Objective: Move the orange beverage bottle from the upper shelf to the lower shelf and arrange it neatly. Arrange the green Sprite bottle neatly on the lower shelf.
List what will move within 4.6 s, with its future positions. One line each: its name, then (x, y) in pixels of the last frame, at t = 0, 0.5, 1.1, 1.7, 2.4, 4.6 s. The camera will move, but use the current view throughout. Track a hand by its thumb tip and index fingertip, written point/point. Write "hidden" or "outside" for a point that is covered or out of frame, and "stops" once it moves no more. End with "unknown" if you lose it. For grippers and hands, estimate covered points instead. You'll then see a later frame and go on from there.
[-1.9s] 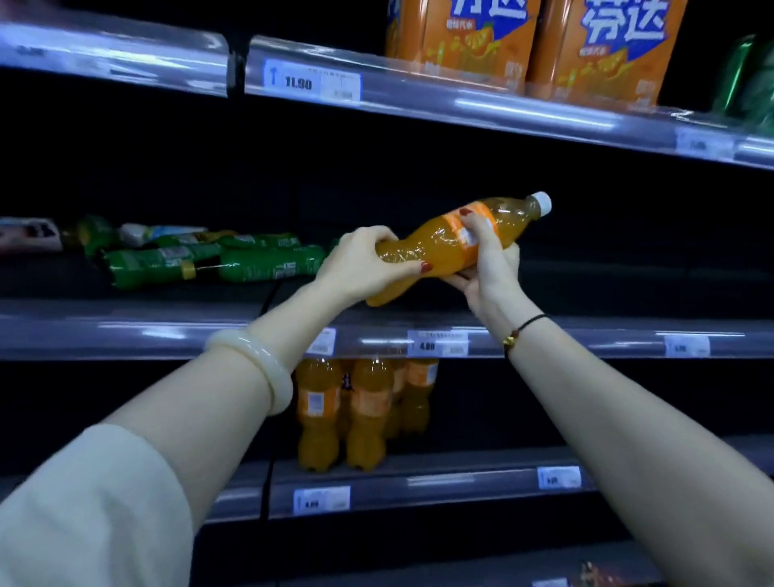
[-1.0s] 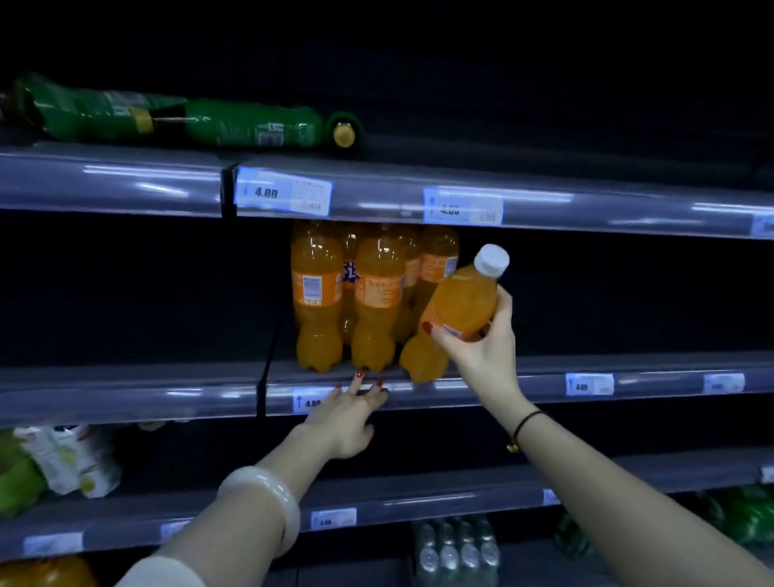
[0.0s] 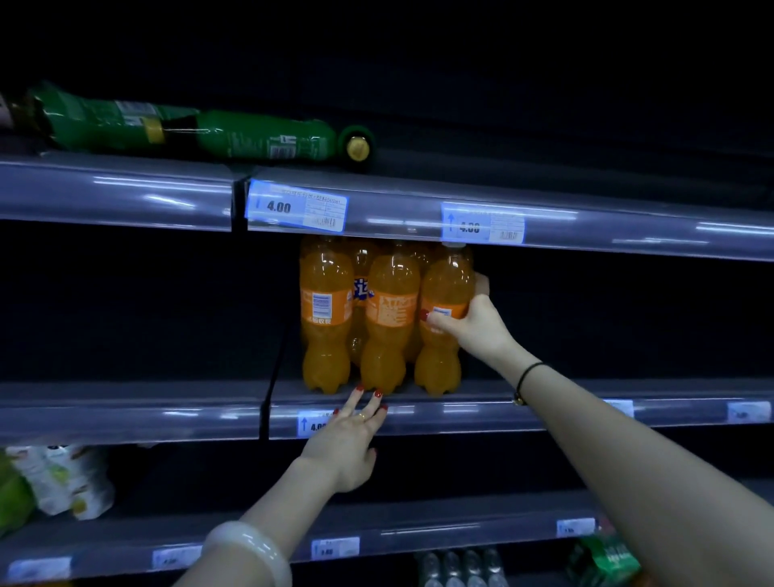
orange Fanta bottle: (443, 320) (439, 317) (437, 341) stops
green Sprite bottle: (106, 125) (106, 125) (106, 125) (145, 110) (115, 50) (160, 68)
green Sprite bottle: (254, 136) (254, 136) (254, 136) (258, 133) (181, 50) (228, 78)
green Sprite bottle: (356, 143) (356, 143) (356, 143) (356, 143) (356, 143) (287, 84)
left hand: (373, 443)/(387, 398) (383, 428)/(392, 387) (279, 146)/(278, 96) (134, 136)/(137, 123) (121, 77)/(132, 68) (200, 97)/(211, 86)
right hand: (424, 319)/(443, 297) (432, 318)/(460, 303) (325, 156)/(302, 141) (250, 156)/(230, 105) (157, 23)/(189, 11) (224, 76)/(255, 60)

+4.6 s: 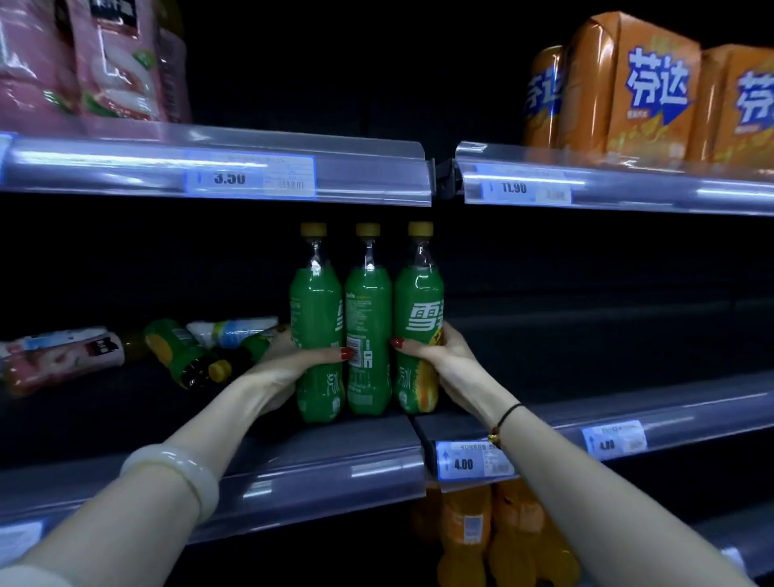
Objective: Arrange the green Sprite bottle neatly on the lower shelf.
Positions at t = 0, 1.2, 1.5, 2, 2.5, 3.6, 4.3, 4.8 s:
green Sprite bottle: (317, 333) (546, 317) (544, 317) (543, 318) (539, 305) stops
green Sprite bottle: (369, 330) (552, 273) (554, 273) (567, 278) hidden hidden hidden hidden
green Sprite bottle: (418, 329) (563, 317) (562, 317) (580, 314) stops
green Sprite bottle: (275, 343) (275, 343) (275, 343) (275, 343) (275, 343) (303, 317) (368, 328) (428, 331)
green Sprite bottle: (343, 332) (343, 332) (343, 332) (343, 332) (343, 332) (356, 313) (432, 326) (501, 331)
left hand: (356, 355)/(346, 331) (567, 322)/(534, 302) (554, 322)/(532, 304) (529, 320)/(513, 318) (338, 318)/(338, 313) (298, 249)/(293, 251) (401, 288)/(388, 286) (452, 288)/(432, 286)
right hand: (392, 349)/(404, 324) (559, 326)/(548, 309) (557, 327)/(550, 305) (576, 323)/(593, 294) (363, 349)/(352, 318) (353, 263)/(368, 247) (435, 252)/(448, 248) (491, 322)/(513, 292)

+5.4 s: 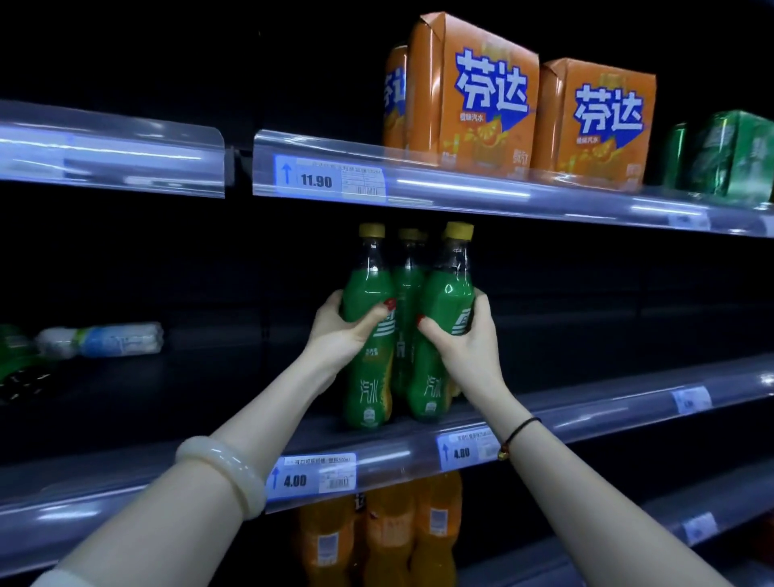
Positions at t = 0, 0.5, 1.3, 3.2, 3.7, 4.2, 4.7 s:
green Sprite bottle: (368, 336) (391, 333) (399, 323) hidden (401, 326) stops
green Sprite bottle: (441, 332) (444, 332) (449, 324) hidden hidden (432, 317) (432, 317)
green Sprite bottle: (17, 363) (17, 363) hidden (36, 359) (111, 331) (302, 327) (341, 325)
pink-label peach juice bottle: hidden hidden hidden outside outside (205, 341) (283, 338)
left hand: (389, 305)/(370, 292) (420, 316)/(394, 292) (426, 311)/(393, 297) outside outside (217, 377)/(213, 348) (299, 370)/(287, 341)
right hand: (419, 321)/(449, 294) (419, 338)/(455, 311) (427, 333)/(443, 316) outside/(55, 355) (59, 340)/(104, 319) (272, 338)/(306, 315) (316, 342)/(354, 317)

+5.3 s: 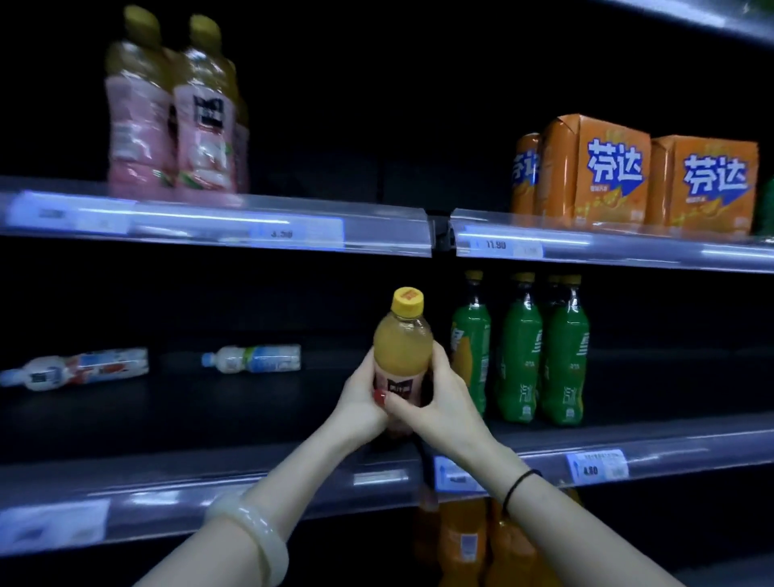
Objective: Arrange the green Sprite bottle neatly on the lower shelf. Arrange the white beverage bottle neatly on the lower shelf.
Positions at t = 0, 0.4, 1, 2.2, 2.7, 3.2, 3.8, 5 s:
pink-label peach juice bottle: (402, 361) (257, 194) (273, 126) (284, 134) stops
white bottle with red and blue label: (82, 368) (82, 368) (82, 368) (82, 368) (117, 364) (150, 360) (139, 373) outside
white bottle with green and blue label: (255, 358) (255, 358) (255, 358) (255, 358) (254, 357) (253, 356) (152, 354) outside
left hand: (416, 399)/(410, 356) (253, 266)/(234, 223) (210, 169)/(224, 154) (102, 381)/(112, 353) unknown
right hand: (384, 393)/(405, 335) (200, 206)/(257, 171) (246, 105)/(280, 118) (178, 390)/(189, 362) unknown

